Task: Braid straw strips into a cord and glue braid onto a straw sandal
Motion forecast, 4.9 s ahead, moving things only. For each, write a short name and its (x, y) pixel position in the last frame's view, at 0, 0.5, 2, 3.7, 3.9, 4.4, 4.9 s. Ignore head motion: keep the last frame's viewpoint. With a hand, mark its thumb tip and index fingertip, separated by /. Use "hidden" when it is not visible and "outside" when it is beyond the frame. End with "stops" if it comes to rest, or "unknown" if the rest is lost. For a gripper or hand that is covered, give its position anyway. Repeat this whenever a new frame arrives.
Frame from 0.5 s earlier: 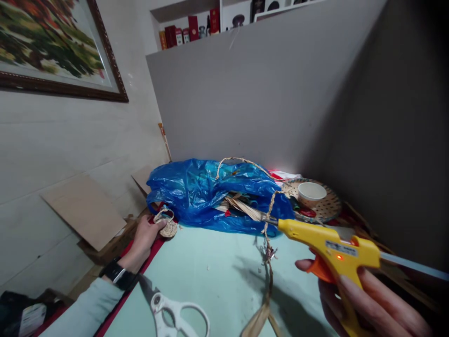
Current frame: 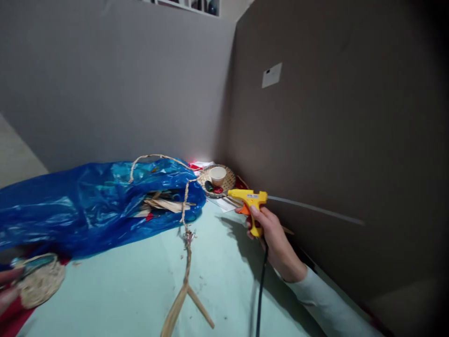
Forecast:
yellow hot glue gun: (251, 201) (234, 205) (227, 215) stops
braided straw cord: (189, 253) (189, 253) (188, 254) (188, 259) (189, 258) (190, 258) (187, 262)
right hand: (248, 206)/(246, 215) (231, 205)/(227, 213) (193, 275)/(194, 292) (191, 283)/(191, 297) (190, 287)/(189, 299) (191, 288)/(192, 310) (198, 299)/(202, 311)

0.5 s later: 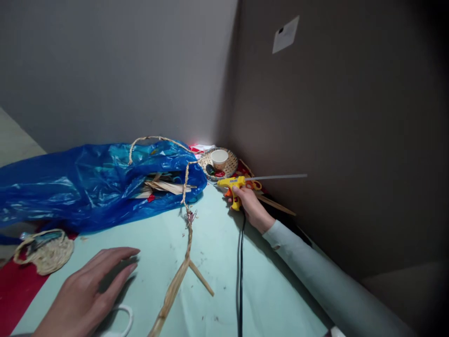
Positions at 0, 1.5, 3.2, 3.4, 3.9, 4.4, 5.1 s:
yellow hot glue gun: (234, 185) (226, 195) stops
left hand: (134, 265)/(136, 255) (193, 255)/(191, 254) unknown
right hand: (231, 186)/(227, 193) (192, 249)/(193, 263) (190, 256)/(190, 267) (189, 259)/(189, 269) (191, 260)/(192, 278) (197, 269)/(201, 279) (190, 258)/(189, 266)

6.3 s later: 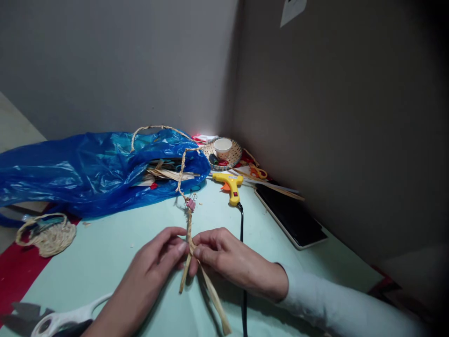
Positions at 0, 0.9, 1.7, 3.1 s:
left hand: (192, 245)/(190, 248) (199, 253)/(196, 271) (193, 255)/(190, 254) (202, 248)/(196, 257)
right hand: (190, 252)/(194, 273) (190, 295)/(191, 301) (194, 255)/(202, 267) (193, 265)/(197, 270)

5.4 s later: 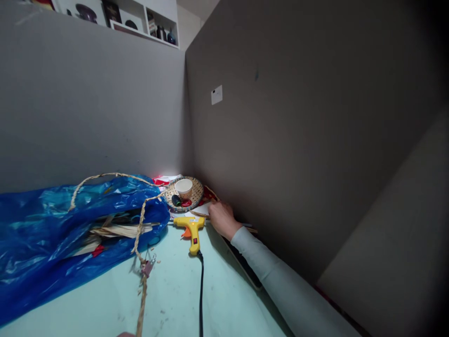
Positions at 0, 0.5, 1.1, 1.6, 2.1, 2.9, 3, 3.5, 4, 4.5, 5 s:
braided straw cord: hidden hidden (137, 307) (134, 269) (137, 277) (135, 266) (137, 264) (135, 266) (135, 267) (136, 278) (135, 287)
wide straw strip: (209, 214) (194, 176) outside outside outside outside outside outside outside outside outside
right hand: (205, 214)/(208, 207) (204, 188)/(200, 196) (151, 251)/(163, 259) (122, 320)/(144, 312) (123, 331)/(136, 319) outside/(153, 328) outside/(150, 331) outside/(145, 324) outside outside outside

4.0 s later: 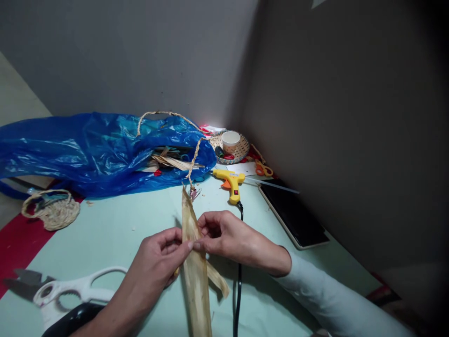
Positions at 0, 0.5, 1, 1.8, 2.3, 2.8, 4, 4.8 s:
braided straw cord: (192, 188) (191, 197) (191, 203) (194, 204) (193, 209) (193, 214) (195, 209) (195, 213)
wide straw strip: (195, 267) (196, 268) (197, 272) (200, 266) (225, 267) (194, 258) (203, 241) (200, 243)
narrow straw strip: hidden hidden hidden hidden (262, 269) (280, 151) (281, 188) (281, 188)
left hand: (202, 245)/(191, 249) (201, 243)/(195, 240) (202, 251)/(200, 241) (204, 258)/(201, 241) unknown
right hand: (189, 255)/(199, 240) (198, 246)/(198, 241) (201, 249)/(201, 251) (198, 258)/(201, 249) (277, 208)/(271, 214) (289, 156)/(283, 161) (208, 237)/(213, 246) (208, 246)/(210, 254)

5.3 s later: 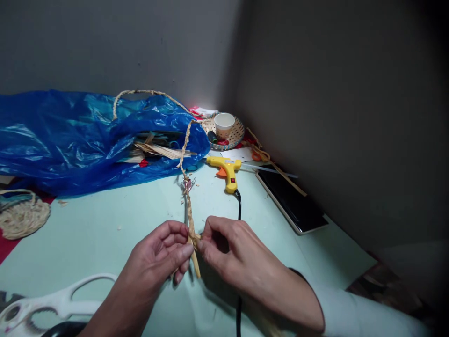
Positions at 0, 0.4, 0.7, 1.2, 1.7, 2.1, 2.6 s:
braided straw cord: (189, 208) (189, 208) (189, 208) (186, 210) (185, 211) (180, 208) (181, 212)
wide straw strip: (198, 243) (226, 289) (233, 290) (197, 271) (189, 258) (169, 285) (174, 285)
left hand: (197, 241)/(190, 239) (193, 237)/(187, 238) (194, 234)/(187, 238) (197, 243)/(186, 247) (190, 244)/(186, 244) (186, 241)/(184, 238) (190, 249)/(178, 242)
right hand: (204, 244)/(210, 254) (199, 242)/(203, 245) (196, 247)/(204, 262) (212, 263)/(208, 278) (175, 293)/(180, 303) (173, 274)/(185, 250) (176, 263)/(195, 282)

